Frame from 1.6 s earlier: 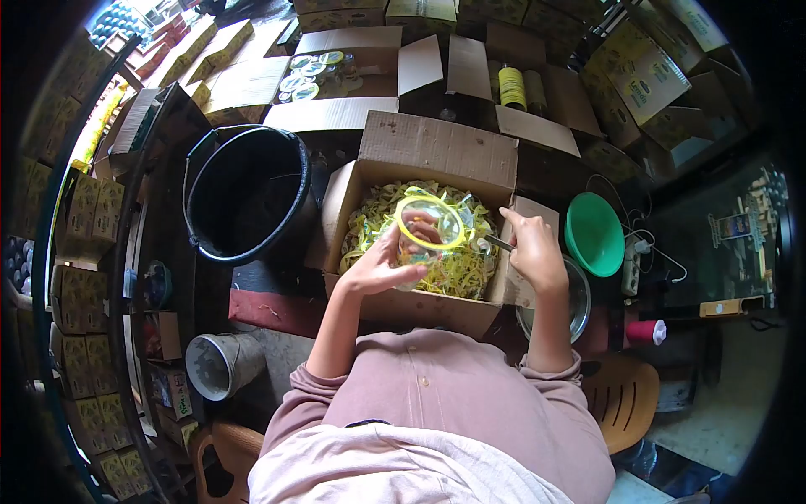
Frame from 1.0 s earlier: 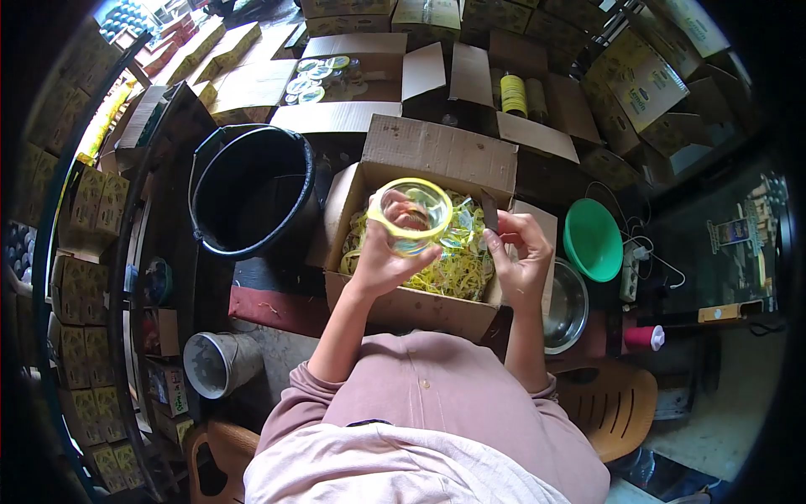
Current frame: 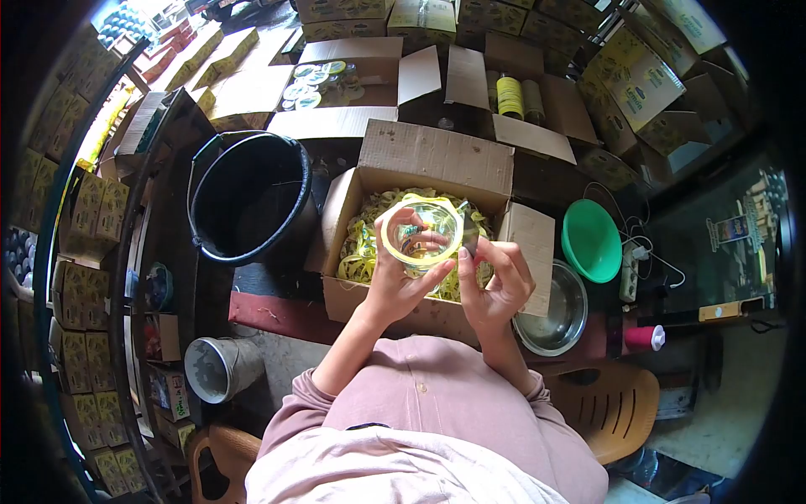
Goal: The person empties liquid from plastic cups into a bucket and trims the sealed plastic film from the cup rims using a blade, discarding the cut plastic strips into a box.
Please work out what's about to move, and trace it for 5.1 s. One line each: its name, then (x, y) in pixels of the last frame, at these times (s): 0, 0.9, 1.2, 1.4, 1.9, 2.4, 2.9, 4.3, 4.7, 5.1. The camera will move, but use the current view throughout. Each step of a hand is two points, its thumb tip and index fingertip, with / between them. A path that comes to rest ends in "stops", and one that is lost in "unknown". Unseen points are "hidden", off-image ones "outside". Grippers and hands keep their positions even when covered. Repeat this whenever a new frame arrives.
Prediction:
clear plastic cup with yellow rim: (422, 236) (429, 243) (421, 233) (426, 240) (424, 239) (431, 247) (437, 254) (436, 258) (436, 259) (426, 240)
small metal blade: (471, 236) (477, 220) (472, 231) (475, 229) (475, 234) (478, 230) (481, 235) (477, 240) (474, 234) (477, 251)
left hand: (452, 264)/(413, 213) (454, 270)/(410, 212) (445, 262)/(412, 208) (452, 273)/(415, 211) (450, 267)/(409, 211) (447, 280)/(413, 217) (450, 288)/(428, 220) (443, 295)/(437, 227) (453, 304)/(443, 230) (445, 278)/(421, 211)

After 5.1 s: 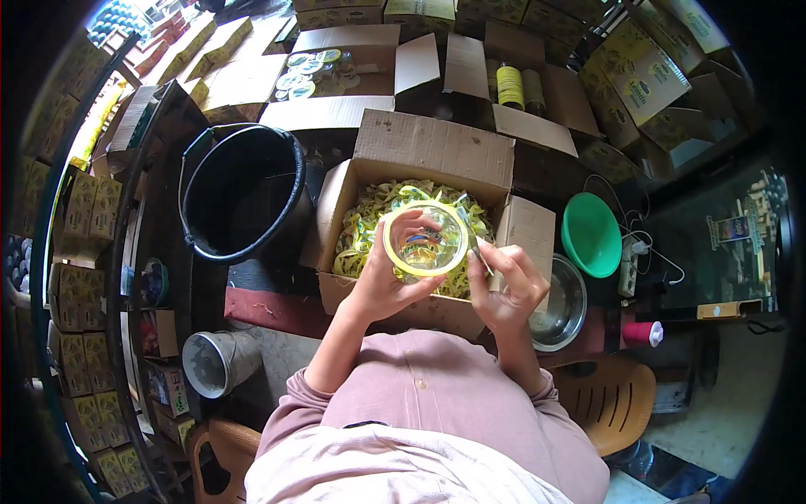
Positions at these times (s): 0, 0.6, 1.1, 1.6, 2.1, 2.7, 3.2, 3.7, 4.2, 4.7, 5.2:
clear plastic cup with yellow rim: (426, 241) (438, 255) (435, 259) (424, 253) (430, 260) (437, 267) (427, 245) (433, 262) (427, 248) (436, 252) (434, 248)
small metal blade: (479, 253) (465, 239) (472, 231) (475, 243) (474, 239) (473, 232) (477, 243) (475, 234) (476, 247) (487, 237) (482, 246)
left hand: (444, 280)/(420, 211) (445, 287)/(425, 217) (443, 295)/(437, 226) (441, 297)/(433, 219) (445, 298)/(435, 227) (445, 307)/(438, 232) (451, 285)/(429, 216) (446, 299)/(441, 232) (442, 285)/(427, 220) (444, 289)/(429, 220) (454, 285)/(426, 217)

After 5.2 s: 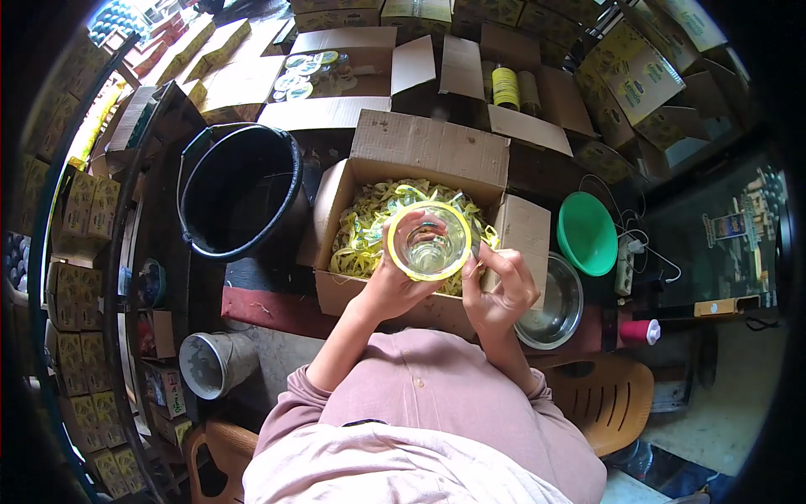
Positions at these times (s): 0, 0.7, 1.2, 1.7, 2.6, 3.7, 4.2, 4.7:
clear plastic cup with yellow rim: (429, 242) (433, 255) (425, 243) (426, 247) (433, 260) (426, 242) stops
yellow plastic film strip: (491, 236) (491, 230) (488, 231) (486, 224) (487, 221) (498, 223) (500, 226) (493, 215)
left hand: (450, 279)/(421, 211) (441, 289)/(430, 226) (442, 277)/(425, 211) (440, 281)/(425, 216) (444, 299)/(437, 228) (443, 274)/(425, 211) (439, 277)/(426, 220) (448, 283)/(427, 213)

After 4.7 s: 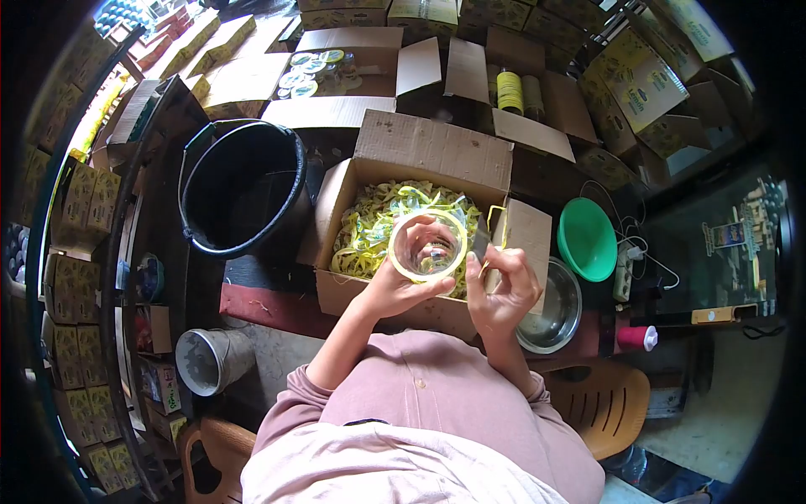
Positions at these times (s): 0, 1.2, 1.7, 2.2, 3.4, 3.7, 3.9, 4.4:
clear plastic cup with yellow rim: (429, 247) (430, 259) (424, 252) (412, 239) (426, 240) (424, 238) (426, 241) (431, 251)
small metal blade: (481, 241) (475, 243) (497, 229) (482, 218) (468, 219) stops
left hand: (451, 285)/(433, 215) (443, 297)/(435, 231) (433, 280)/(426, 218) (414, 252)/(404, 199) (449, 270)/(429, 213) (447, 267)/(427, 209) (447, 270)/(428, 214) (445, 286)/(438, 227)
right hand: (472, 260)/(484, 252) (472, 266)/(478, 253) (488, 250)/(498, 241) (477, 239)/(523, 201) (460, 245)/(473, 226) (460, 252)/(474, 233) (462, 251)/(476, 232) (466, 248)/(476, 228)

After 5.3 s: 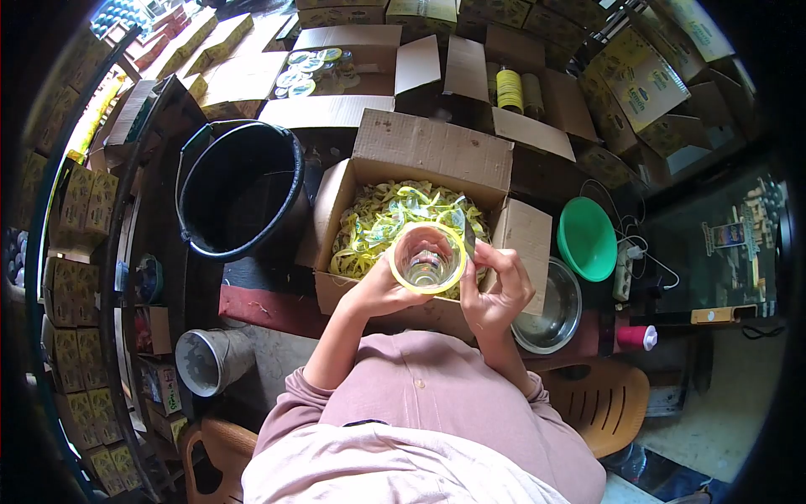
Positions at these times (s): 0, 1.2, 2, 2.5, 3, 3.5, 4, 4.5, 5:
clear plastic cup with yellow rim: (427, 258) (427, 245) (429, 240) (432, 241) (436, 257) (434, 258) (432, 262) (425, 257) (433, 270)
small metal blade: (470, 237) (473, 241) (470, 234) (485, 229) (483, 236) (480, 244) (474, 240) (469, 245) (465, 234)
left hand: (437, 292)/(438, 233) (446, 268)/(424, 209) (448, 268)/(412, 210) (447, 271)/(416, 210) (448, 298)/(424, 219) (446, 297)/(421, 218) (440, 303)/(418, 221) (444, 298)/(430, 221) (438, 304)/(444, 238)

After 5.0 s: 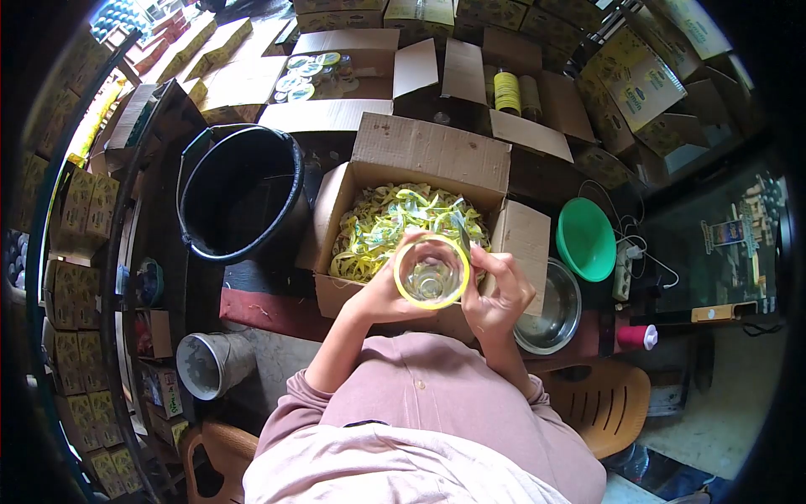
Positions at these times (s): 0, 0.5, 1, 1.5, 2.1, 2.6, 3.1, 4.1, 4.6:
clear plastic cup with yellow rim: (432, 271) (426, 249) (429, 247) (434, 254) (433, 262) (426, 252) (424, 252) (418, 256) (411, 258)
small metal blade: (462, 234) (481, 240) (469, 243) (474, 229) (470, 235) (481, 235) (459, 242) (484, 239) (458, 249)
left hand: (437, 304)/(442, 239) (437, 272)/(414, 214) (451, 276)/(424, 216) (452, 285)/(432, 222) (446, 294)/(435, 232) (421, 262)/(422, 210) (443, 279)/(428, 217) (429, 277)/(424, 217) (414, 275)/(421, 217)
right hand: (467, 264)/(473, 246) (476, 260)/(487, 247) (468, 259)/(475, 248) (472, 250)/(481, 236) (472, 259)/(477, 243) (476, 257)/(486, 240) (461, 261)/(465, 242) (477, 259)/(490, 242) (471, 267)/(474, 235)

